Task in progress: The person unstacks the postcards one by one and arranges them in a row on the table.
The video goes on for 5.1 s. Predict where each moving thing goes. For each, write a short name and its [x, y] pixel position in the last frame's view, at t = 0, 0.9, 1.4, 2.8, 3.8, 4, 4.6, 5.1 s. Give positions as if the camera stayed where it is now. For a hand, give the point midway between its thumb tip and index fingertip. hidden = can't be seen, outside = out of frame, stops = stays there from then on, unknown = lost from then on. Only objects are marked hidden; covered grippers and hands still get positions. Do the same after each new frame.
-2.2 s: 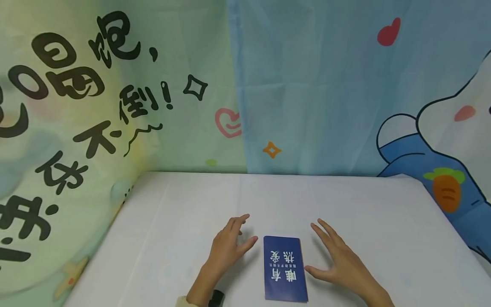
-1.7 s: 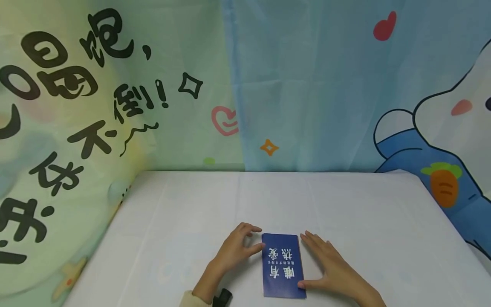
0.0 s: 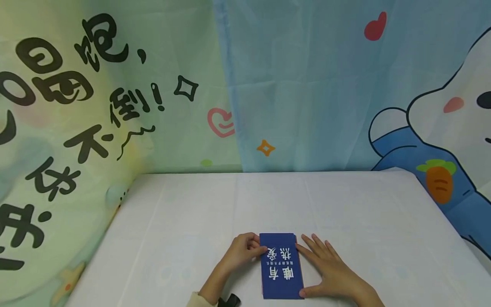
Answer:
blue postcard with four large white characters: [280, 264] [265, 246] [251, 229] [228, 211] stops
left hand: [273, 244] [259, 226] [246, 212] [229, 197] [228, 199] [227, 200] [240, 206] [255, 218]

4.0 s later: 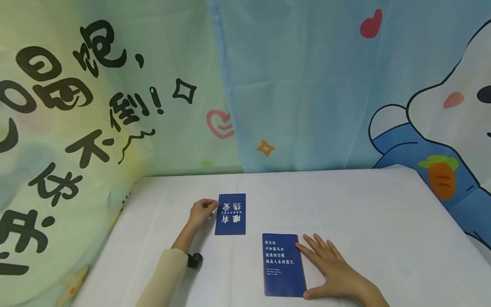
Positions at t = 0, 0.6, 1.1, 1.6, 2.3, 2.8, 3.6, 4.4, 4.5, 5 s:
blue postcard with small left-aligned text: [284, 264] [284, 264] [284, 264] [284, 264] [284, 264] [284, 262] [282, 259] [274, 247] [274, 245] [270, 230]
left hand: [228, 201] [241, 207] [256, 219] [267, 233] [273, 239] [276, 245] [275, 244] [270, 232] [269, 229] [265, 217]

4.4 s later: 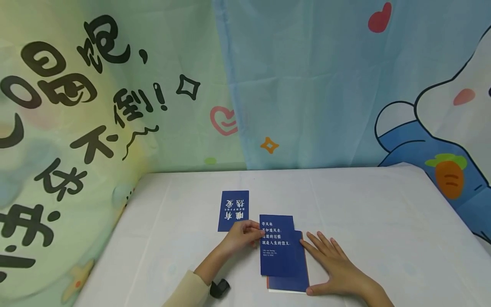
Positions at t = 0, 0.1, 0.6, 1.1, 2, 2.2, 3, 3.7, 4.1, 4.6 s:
blue postcard with small left-aligned text: [278, 245] [277, 243] [273, 228] [271, 219] [272, 206] [271, 204] [273, 210] stops
left hand: [273, 229] [272, 227] [268, 215] [266, 206] [266, 194] [266, 193] [270, 200] [265, 196] [263, 198] [267, 211]

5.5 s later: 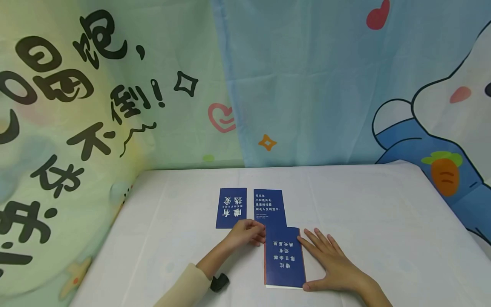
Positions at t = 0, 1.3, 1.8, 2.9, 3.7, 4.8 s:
blue postcard with four centered text lines: [285, 257] [286, 256] [286, 256] [280, 228] [290, 219] [299, 205]
left hand: [273, 225] [278, 238] [278, 240] [273, 219] [283, 207] [293, 196]

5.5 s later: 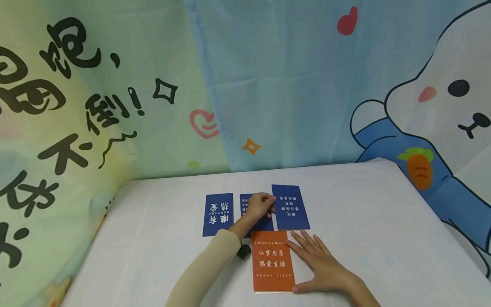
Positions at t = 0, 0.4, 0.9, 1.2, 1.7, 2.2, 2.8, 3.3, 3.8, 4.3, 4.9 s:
left hand: [285, 197] [286, 201] [285, 201] [285, 203] [274, 218] [273, 235] [274, 238] [267, 238] [267, 237] stops

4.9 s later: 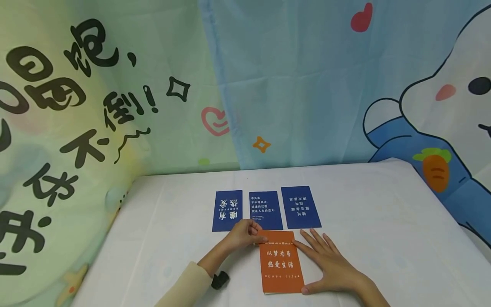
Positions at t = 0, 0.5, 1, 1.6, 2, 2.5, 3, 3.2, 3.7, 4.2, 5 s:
orange postcard with white text: [280, 261] [278, 261] [278, 261] [277, 259] [280, 250] [291, 239] [301, 233] [306, 230] [313, 218] [318, 216] [323, 215]
left hand: [273, 233] [273, 232] [273, 231] [270, 231] [270, 226] [280, 218] [292, 212] [296, 209] [302, 200] [309, 198] [316, 195]

